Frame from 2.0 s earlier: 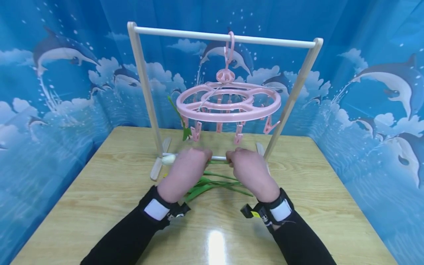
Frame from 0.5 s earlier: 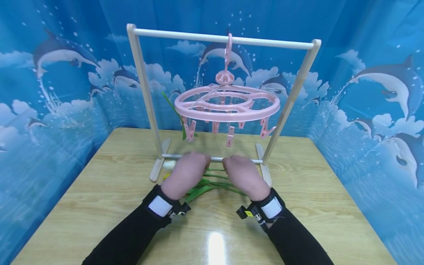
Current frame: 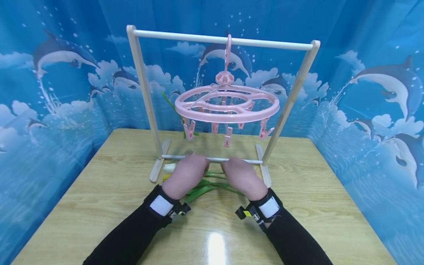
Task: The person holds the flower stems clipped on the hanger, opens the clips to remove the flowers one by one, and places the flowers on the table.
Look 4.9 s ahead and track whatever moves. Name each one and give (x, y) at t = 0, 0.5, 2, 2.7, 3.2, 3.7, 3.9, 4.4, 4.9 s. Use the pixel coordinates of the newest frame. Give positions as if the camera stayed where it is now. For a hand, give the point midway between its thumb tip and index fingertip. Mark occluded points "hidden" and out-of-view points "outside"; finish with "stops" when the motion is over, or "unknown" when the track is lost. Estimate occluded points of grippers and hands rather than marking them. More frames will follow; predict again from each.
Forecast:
left hand: (205, 170) (204, 170) (204, 176) (203, 177) (203, 178) (202, 178) (203, 178) (210, 175) (217, 166)
right hand: (223, 168) (221, 159) (225, 181) (224, 180) (225, 181) (223, 182) (221, 184) (216, 178) (216, 166)

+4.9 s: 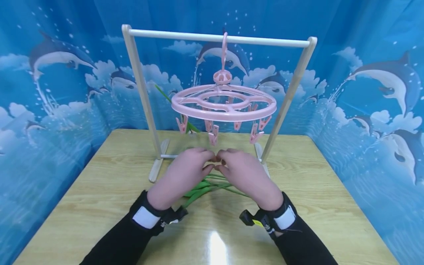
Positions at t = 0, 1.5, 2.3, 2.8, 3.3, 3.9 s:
left hand: (215, 165) (204, 130) (210, 135) (203, 130) (199, 129) (196, 129)
right hand: (215, 165) (241, 125) (236, 130) (236, 129) (237, 131) (235, 133)

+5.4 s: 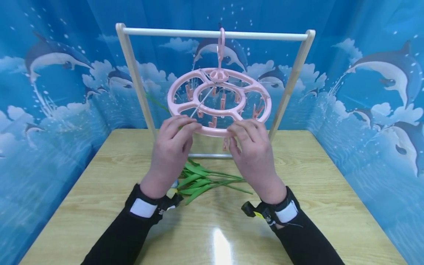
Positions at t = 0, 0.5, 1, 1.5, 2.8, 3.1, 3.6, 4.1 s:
left hand: (195, 129) (202, 133) (210, 139) (201, 134) (205, 136) (201, 133) (196, 130) (203, 132)

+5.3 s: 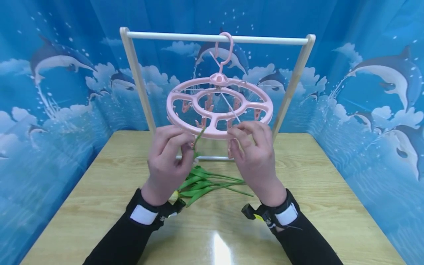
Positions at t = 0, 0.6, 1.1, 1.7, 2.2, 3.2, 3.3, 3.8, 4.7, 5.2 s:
pale pinkish-white tulip: (195, 143) (195, 143) (195, 143) (195, 143) (195, 143) (195, 143) (195, 143) (195, 143) (227, 152) (223, 150)
left hand: (189, 139) (196, 134) (205, 137) (203, 135) (192, 129) (204, 136) (201, 135) (196, 131) (221, 161) (220, 158)
right hand: (230, 133) (231, 133) (230, 135) (229, 134) (234, 132) (227, 136) (228, 136) (231, 133) (232, 133) (245, 128)

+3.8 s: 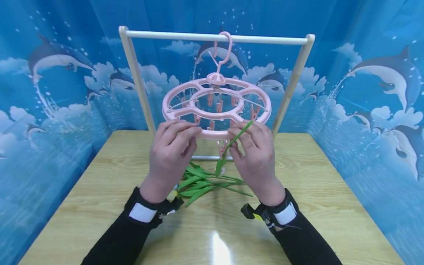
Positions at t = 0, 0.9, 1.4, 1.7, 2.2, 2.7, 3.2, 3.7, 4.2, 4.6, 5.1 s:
pale pinkish-white tulip: (225, 152) (226, 153) (222, 151) (223, 154) (219, 153) (214, 153) stops
left hand: (196, 132) (221, 161) (219, 158) (221, 158) (215, 155) (212, 157) (211, 157) stops
right hand: (231, 133) (232, 133) (244, 128) (268, 125) (264, 121) (229, 140) (226, 151) (228, 151) (230, 152) (230, 149) (225, 147)

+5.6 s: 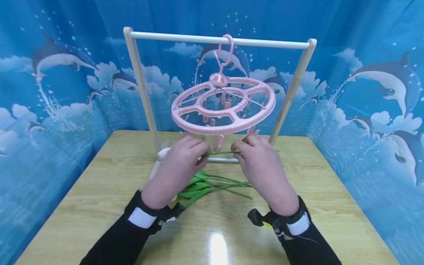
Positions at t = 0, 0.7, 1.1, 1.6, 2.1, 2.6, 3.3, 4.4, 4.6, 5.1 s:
pale pinkish-white tulip: (216, 153) (214, 154) (214, 156) (213, 157) (212, 157) (212, 158) (212, 160) (213, 164) (212, 166) (212, 168)
left hand: (209, 157) (208, 154) (207, 153) (205, 156) (204, 155) (204, 155) (204, 157) (206, 162) (204, 165) (203, 165)
right hand: (231, 154) (227, 156) (226, 158) (224, 159) (222, 160) (222, 160) (222, 162) (222, 164) (222, 167) (220, 169)

